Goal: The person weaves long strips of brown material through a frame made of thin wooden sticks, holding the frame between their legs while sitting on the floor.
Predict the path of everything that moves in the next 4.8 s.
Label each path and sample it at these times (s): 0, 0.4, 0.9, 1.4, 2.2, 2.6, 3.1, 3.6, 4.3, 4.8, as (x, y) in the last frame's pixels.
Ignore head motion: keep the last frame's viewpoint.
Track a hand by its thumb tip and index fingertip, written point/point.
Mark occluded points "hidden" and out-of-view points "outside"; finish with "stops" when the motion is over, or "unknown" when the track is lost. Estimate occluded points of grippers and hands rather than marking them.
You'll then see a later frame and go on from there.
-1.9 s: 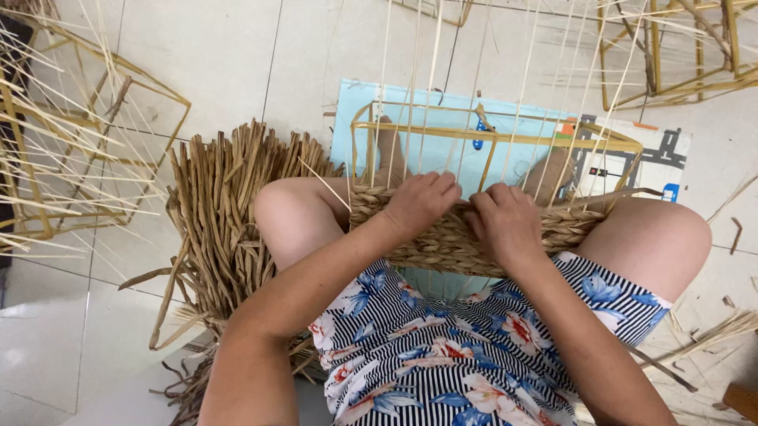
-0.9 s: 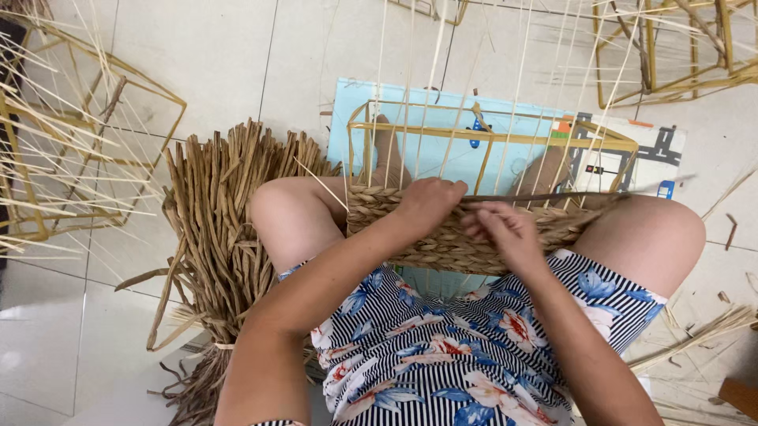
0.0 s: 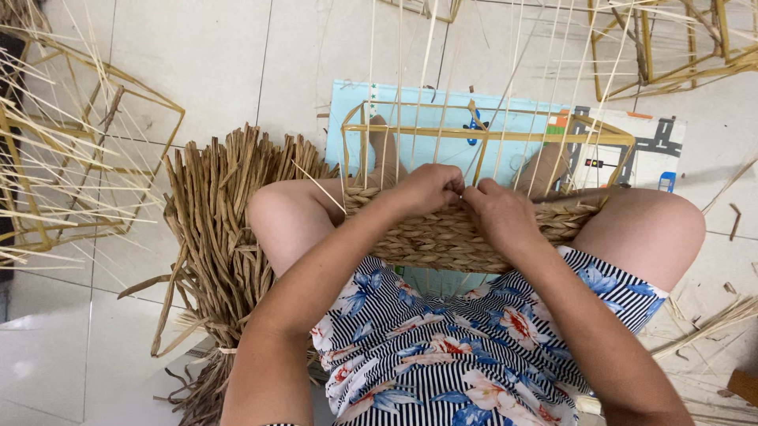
short dark brown strip: (574, 195) (555, 198) (484, 208) (452, 96) (480, 163) (504, 167) (546, 174) (611, 185) stops
long dark brown strip: (601, 192) (567, 168) (564, 155) (614, 311) (614, 311) (614, 311) (614, 311) (614, 311) (614, 311) (653, 255)
long tan fibre strip: hidden hidden hidden hidden hidden (172, 224) (154, 135) (451, 188) (653, 234) (645, 222)
left hand: (455, 198)/(458, 192) (462, 200)/(459, 194) (464, 193)/(461, 192) (464, 190)/(467, 187) (388, 175)/(393, 163) (202, 229)/(195, 234) (217, 194)/(208, 185) (341, 164)/(342, 157) (499, 200)/(494, 201) (457, 183)/(461, 182)
right hand: (469, 206)/(474, 200) (630, 160)/(649, 137) (479, 225)/(478, 220) (478, 172)/(487, 163) (501, 206)/(502, 204) (605, 223)/(600, 223) (539, 195)/(536, 191) (599, 229)/(591, 219) (501, 216)/(502, 198) (478, 192)/(483, 188)

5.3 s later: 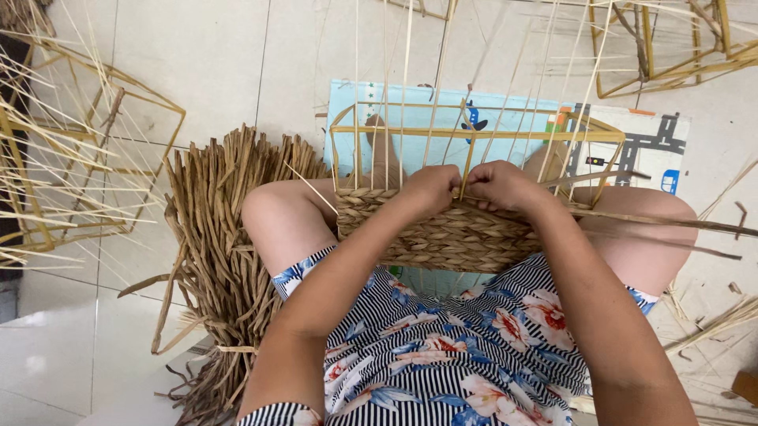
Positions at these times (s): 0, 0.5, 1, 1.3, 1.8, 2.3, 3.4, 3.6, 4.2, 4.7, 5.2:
long dark brown strip: (640, 239) (647, 284) (636, 204) (602, 162) (569, 152) (570, 128) (519, 197) (522, 199) (529, 222) (534, 240) (520, 221)
long tan fibre strip: (640, 219) (641, 259) (655, 293) (550, 273) (554, 291) (555, 282) (556, 300) (561, 302) (624, 187) (655, 143) (645, 192)
left hand: (445, 191)/(451, 183) (464, 202)/(475, 192) (477, 202)/(481, 195) (475, 203)/(475, 198) (465, 185)/(467, 178) (470, 183)/(470, 175) (480, 183)/(471, 188) (474, 176)/(472, 174) (484, 189)/(486, 187) (483, 190)/(486, 186) (488, 189)/(493, 186)
right hand: (468, 189)/(468, 191) (488, 214)/(500, 209) (526, 198)/(522, 186) (568, 192)/(579, 182) (595, 183)/(604, 181) (599, 191)/(619, 164) (525, 200)/(529, 194) (527, 212)/(531, 208) (595, 195)/(584, 175) (516, 187)/(506, 175) (551, 195)/(545, 175)

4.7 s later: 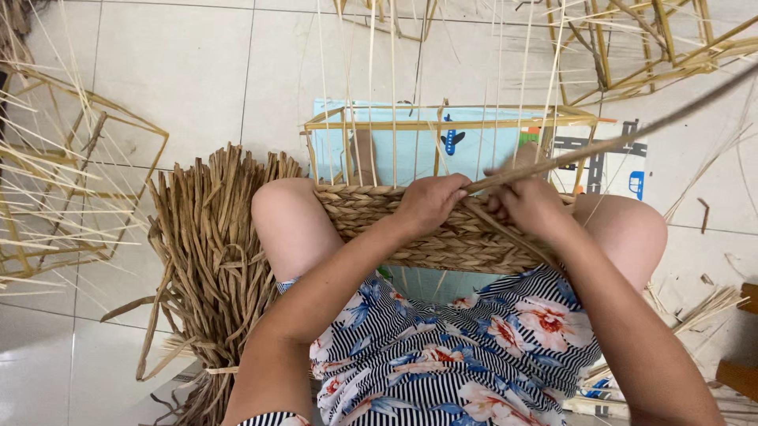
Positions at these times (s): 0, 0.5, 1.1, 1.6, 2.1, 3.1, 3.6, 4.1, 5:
long dark brown strip: (515, 237) (501, 218) (506, 210) (579, 151) (568, 177) (527, 209) (555, 227) (618, 233) (574, 182)
long tan fibre strip: (616, 142) (611, 186) (624, 223) (630, 230) (595, 265) (633, 117) (665, 155) (551, 198) (674, 315)
left hand: (465, 192)/(467, 188) (470, 192)/(474, 189) (483, 188)/(487, 179) (482, 194)/(484, 188) (491, 190)/(490, 188) (507, 191)/(503, 188) (504, 188)/(511, 182) (513, 185)/(521, 181) (519, 188)/(522, 185)
right hand: (495, 188)/(485, 178) (528, 192)/(521, 175) (516, 219)/(522, 213) (503, 183)/(495, 171) (540, 190)/(544, 170) (523, 174)/(509, 157) (572, 191)/(571, 169) (546, 225)/(558, 214) (552, 199)/(544, 192)

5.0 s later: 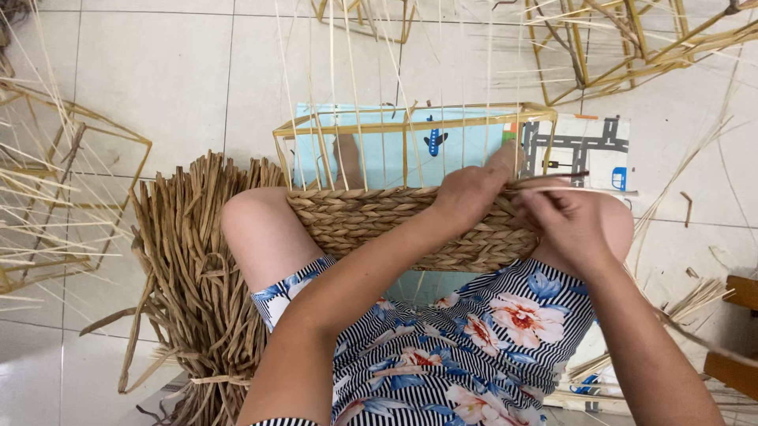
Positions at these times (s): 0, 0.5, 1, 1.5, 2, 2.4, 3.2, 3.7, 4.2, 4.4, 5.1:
long dark brown strip: (547, 179) (535, 190) (538, 206) (541, 222) (544, 237) (547, 203) (551, 140) (563, 159) (578, 177) stops
long tan fibre strip: (646, 305) (641, 304) (610, 101) (646, 179) (624, 214) (642, 196) (547, 267) stops
thick tan fibre strip: hidden hidden hidden hidden hidden hidden hidden hidden hidden (176, 258) outside
left hand: (495, 186)/(498, 183) (504, 180)/(509, 170) (509, 186)/(507, 183) (503, 192)/(509, 184) (515, 182)/(515, 175) (527, 196)/(527, 182) (522, 178)/(523, 174) (523, 183)/(530, 180) (160, 229)/(165, 229) (196, 257)/(187, 262) outside
right hand: (526, 196)/(518, 190) (539, 205)/(542, 193) (536, 189)/(535, 179) (536, 209)/(526, 207) (566, 201)/(571, 197) (553, 186)/(549, 181) (539, 164)/(553, 165) (549, 174)/(551, 165) (580, 209)/(583, 209) (594, 213)/(592, 214) (456, 222)/(455, 219)

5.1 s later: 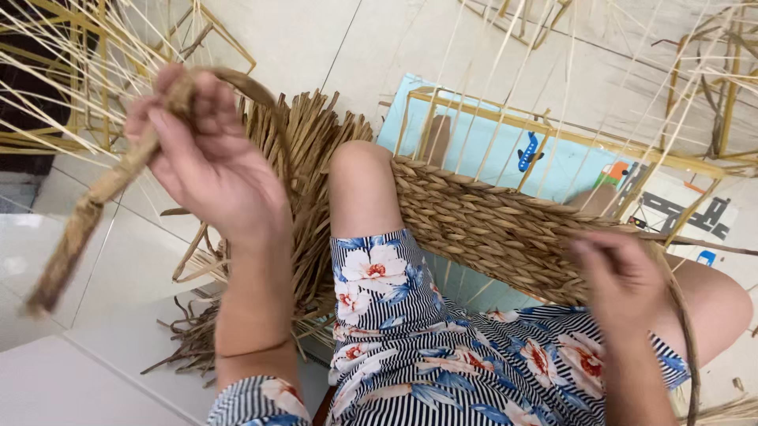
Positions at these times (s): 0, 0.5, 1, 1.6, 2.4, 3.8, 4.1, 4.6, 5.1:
partly woven basket on a stick frame: (533, 199) (533, 199) (533, 199) (533, 199) (504, 193) (524, 198) (531, 200) stops
thick tan fibre strip: (178, 95) (494, 219) (600, 249) (708, 269) (702, 372) outside (753, 315) hidden hidden
left hand: (156, 116)/(171, 106) (441, 178)/(451, 174) (392, 142)/(397, 135) (697, 267)/(702, 261) (635, 230)/(642, 219) (666, 233)/(665, 224) (641, 223)/(644, 211) (343, 227)/(346, 220) (307, 201)/(292, 178)
right hand: (578, 243)/(581, 240) (566, 273)/(561, 273) (745, 324)/(747, 311) (719, 291)/(729, 267) (664, 239)/(657, 234) (684, 240)/(682, 239) (684, 254)/(696, 252) (660, 265)/(671, 262) (658, 276)/(666, 273)

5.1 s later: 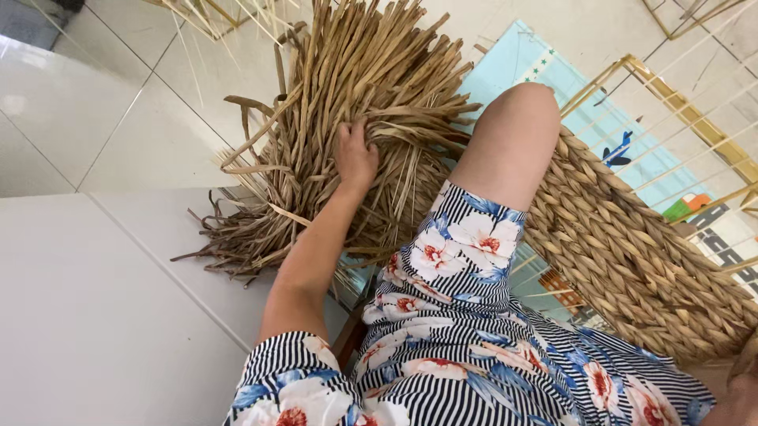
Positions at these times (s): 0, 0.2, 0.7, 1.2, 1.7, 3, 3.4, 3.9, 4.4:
partly woven basket on a stick frame: (651, 213) (651, 213) (651, 213) (651, 213) (651, 213) (651, 213) (646, 193) (642, 191) (649, 191)
thin pale stick: hidden hidden hidden (392, 211) outside hidden outside outside hidden
left hand: (372, 147)/(363, 117) (376, 164)/(373, 140) (389, 187)/(388, 185) (368, 208)/(368, 205) (610, 9)/outside outside outside outside outside
right hand: (741, 319)/(751, 319) (742, 322)/(751, 321) (728, 323)/(735, 323) (729, 318)/(732, 316) outside outside outside outside outside

